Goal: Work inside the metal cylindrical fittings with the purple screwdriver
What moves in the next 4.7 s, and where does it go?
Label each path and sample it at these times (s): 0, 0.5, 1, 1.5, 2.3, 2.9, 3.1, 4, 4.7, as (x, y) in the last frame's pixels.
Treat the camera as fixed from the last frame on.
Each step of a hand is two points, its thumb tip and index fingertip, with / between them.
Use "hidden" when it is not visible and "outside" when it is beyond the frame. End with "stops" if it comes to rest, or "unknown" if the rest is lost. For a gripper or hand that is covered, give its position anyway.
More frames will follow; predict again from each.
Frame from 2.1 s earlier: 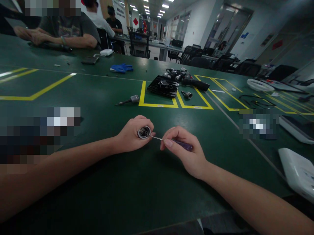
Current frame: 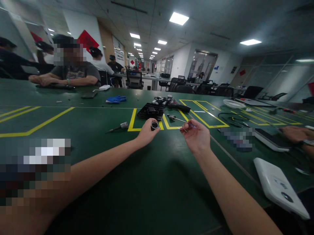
purple screwdriver: (188, 123) (200, 122) (200, 122) (199, 122) (188, 128) (174, 133) (170, 137) (152, 161) (148, 152)
metal cylindrical fitting: (155, 125) (171, 124) (173, 123) (172, 122) stops
metal cylindrical fitting: (123, 126) (123, 126) (123, 126) (123, 126) (127, 128) (131, 129) (136, 140) (134, 150) (132, 153)
left hand: (159, 129)/(158, 124) (174, 127)/(176, 123) (176, 125)/(178, 122) unknown
right hand: (192, 120)/(192, 122) (201, 117)/(201, 119) (201, 117)/(201, 118) (199, 117)/(200, 119) (189, 122)/(190, 123) (176, 129)/(177, 131) (172, 132)/(172, 135) (146, 164)/(143, 164) (150, 153)/(150, 153)

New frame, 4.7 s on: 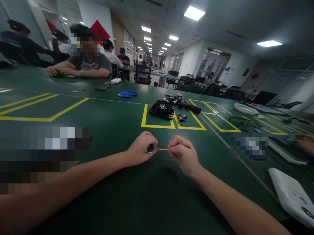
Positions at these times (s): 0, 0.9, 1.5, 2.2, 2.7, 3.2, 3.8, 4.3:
metal cylindrical fitting: (150, 148) (154, 147) (155, 147) stops
right hand: (171, 150)/(172, 151) (170, 153)/(172, 155) (173, 150)/(175, 150) (172, 154)/(174, 154) (172, 152)/(174, 152) (173, 152)/(175, 152) (173, 153)/(174, 154) (171, 156)/(173, 158)

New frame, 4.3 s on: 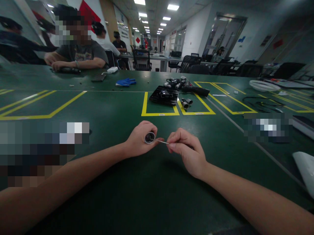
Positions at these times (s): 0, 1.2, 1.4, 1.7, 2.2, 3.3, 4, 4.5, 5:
purple screwdriver: (168, 144) (170, 140) (169, 142) (169, 142) (170, 139) (167, 144) (176, 147) (181, 153) (181, 141)
metal cylindrical fitting: (150, 138) (149, 138) (150, 138) (149, 138) (149, 138) (149, 138) (149, 143) (152, 148) (152, 147)
left hand: (162, 139)/(154, 139) (162, 141)/(154, 140) (162, 140)/(155, 140) (162, 140)/(154, 141) (163, 141)/(155, 140) (161, 140)/(154, 141) (163, 145)/(156, 144) (166, 150)/(158, 150) (165, 147)/(158, 147)
right hand: (171, 146)/(173, 148) (172, 141)/(174, 142) (171, 144)/(173, 145) (170, 143)/(172, 144) (173, 140)/(175, 140) (170, 146)/(173, 149) (165, 150)/(165, 149) (170, 153)/(169, 160) (174, 138)/(172, 145)

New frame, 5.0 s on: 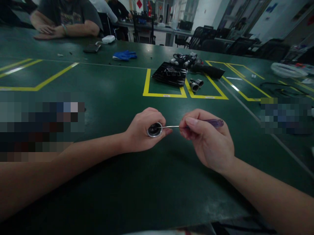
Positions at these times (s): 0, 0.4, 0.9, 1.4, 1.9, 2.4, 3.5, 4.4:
purple screwdriver: (196, 125) (200, 127) (201, 130) (198, 126) (200, 128) (202, 131) (197, 125) (196, 126)
right hand: (186, 120)/(183, 129) (189, 121)/(186, 130) (188, 125)/(186, 136) (187, 121)/(184, 130) (189, 124)/(186, 133) (189, 126)/(187, 136) (188, 121)/(186, 129) (187, 122)/(185, 130)

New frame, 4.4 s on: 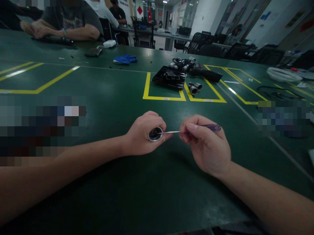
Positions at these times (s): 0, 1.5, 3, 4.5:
purple screwdriver: (195, 130) (202, 136) (202, 137) (207, 146)
right hand: (187, 126)/(184, 133) (188, 131)/(186, 143) (187, 132)/(186, 144) (191, 142)/(188, 153)

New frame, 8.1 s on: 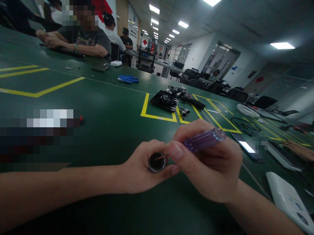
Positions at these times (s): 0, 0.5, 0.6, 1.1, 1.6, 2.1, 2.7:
purple screwdriver: (194, 144) (181, 143) (184, 142) (195, 162) (189, 153) (191, 148) (190, 153)
metal cylindrical fitting: (157, 162) (156, 162) (156, 161) (155, 161) (155, 160) (154, 157) (155, 156)
right hand: (161, 156)/(173, 158) (159, 149)/(169, 155) (162, 146)/(171, 154) (170, 162)/(173, 168) (174, 150)/(175, 158) (179, 146)/(179, 152) (176, 150)/(176, 158)

